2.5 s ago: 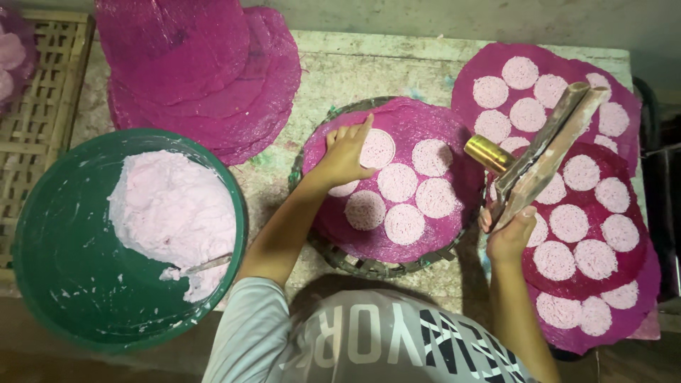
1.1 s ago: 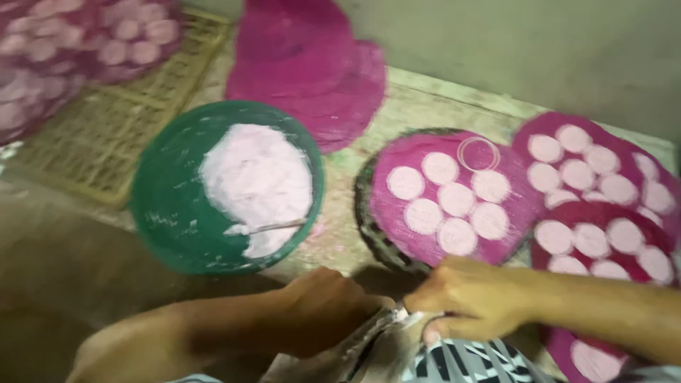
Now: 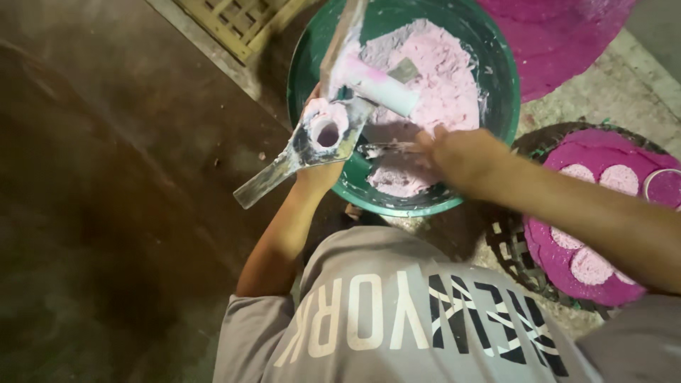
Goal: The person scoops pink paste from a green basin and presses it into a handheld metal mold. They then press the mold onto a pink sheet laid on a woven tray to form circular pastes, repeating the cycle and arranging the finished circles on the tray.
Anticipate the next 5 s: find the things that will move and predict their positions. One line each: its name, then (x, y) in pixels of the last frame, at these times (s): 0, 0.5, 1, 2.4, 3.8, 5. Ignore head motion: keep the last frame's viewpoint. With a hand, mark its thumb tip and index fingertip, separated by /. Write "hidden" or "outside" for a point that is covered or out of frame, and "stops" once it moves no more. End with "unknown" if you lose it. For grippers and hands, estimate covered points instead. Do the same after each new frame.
wooden-handled press mold with brass nozzle: (332, 112) (331, 120) (329, 117) (390, 120) (414, 92) (364, 72)
paste spatula: (396, 147) (440, 191) (388, 168) (433, 152) (466, 138) (404, 100)
left hand: (357, 116)/(340, 99) (358, 116)/(338, 88) (358, 120)/(335, 83) (390, 137)/(394, 93) (414, 114)/(384, 32) (380, 99)/(369, 59)
right hand: (434, 161)/(437, 153) (472, 193)/(473, 198) (432, 188)/(410, 176) (485, 177)/(474, 153) (504, 148)/(486, 140) (442, 150)/(437, 120)

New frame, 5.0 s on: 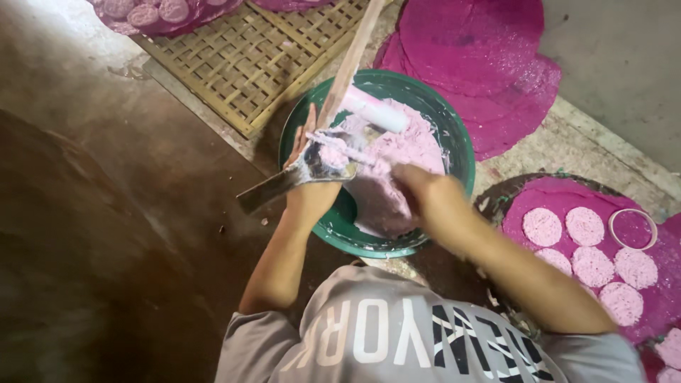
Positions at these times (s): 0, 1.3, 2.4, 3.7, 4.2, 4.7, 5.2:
wooden-handled press mold with brass nozzle: (328, 138) (418, 182) (609, 339) (608, 310) (604, 306) (550, 283) (520, 237)
thin white ring: (633, 229) (633, 229) (633, 229) (633, 229) (494, 241) hidden hidden
paste spatula: (356, 155) (418, 204) stops
round woven tray with pink sheet: (580, 261) (580, 261) (577, 260) (534, 250) (532, 256) stops
left hand: (345, 157)/(330, 128) (390, 217)/(407, 199) (570, 258)/(590, 246) (473, 266)/(467, 214) (485, 270)/(491, 213) (524, 199)/(565, 191) (468, 162)/(482, 170)
right hand: (397, 192)/(387, 168) (469, 190)/(479, 130) outside/(589, 361) (576, 361)/(568, 320) (570, 360)/(561, 319) (601, 327)/(531, 327) (559, 276)/(531, 293)

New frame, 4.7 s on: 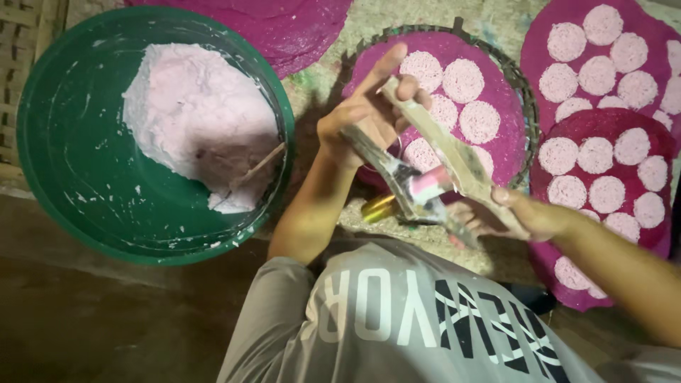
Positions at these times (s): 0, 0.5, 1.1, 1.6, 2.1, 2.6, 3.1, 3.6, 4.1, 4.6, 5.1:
wooden-handled press mold with brass nozzle: (431, 176) (392, 128) (390, 116) (411, 115) (400, 104) (435, 104) (509, 140) (412, 24) (290, 14) (323, 50) (323, 50)
thin white ring: hidden hidden (369, 145) (369, 145) (369, 145) (369, 145) (371, 146) (319, 198) (324, 203) stops
left hand: (352, 107)/(398, 67) (292, 67)/(311, 70) (295, 43)/(321, 48) (327, 46)/(344, 51) (323, 27)/(347, 25) (347, 143)/(343, 110) (379, 172)/(345, 111) (336, 215)/(301, 168) (340, 225)/(319, 191) (399, 245)/(408, 223) (542, 312)/(563, 302)
right hand: (495, 189)/(443, 203) (445, 152)/(435, 169) (432, 141)/(425, 149) (449, 137)/(450, 170) (445, 132)/(432, 147) (467, 155)/(437, 142) (513, 196)/(486, 161) (401, 90)/(411, 59) (306, 60)/(319, 30) (519, 284)/(529, 273) (602, 368)/(609, 362)

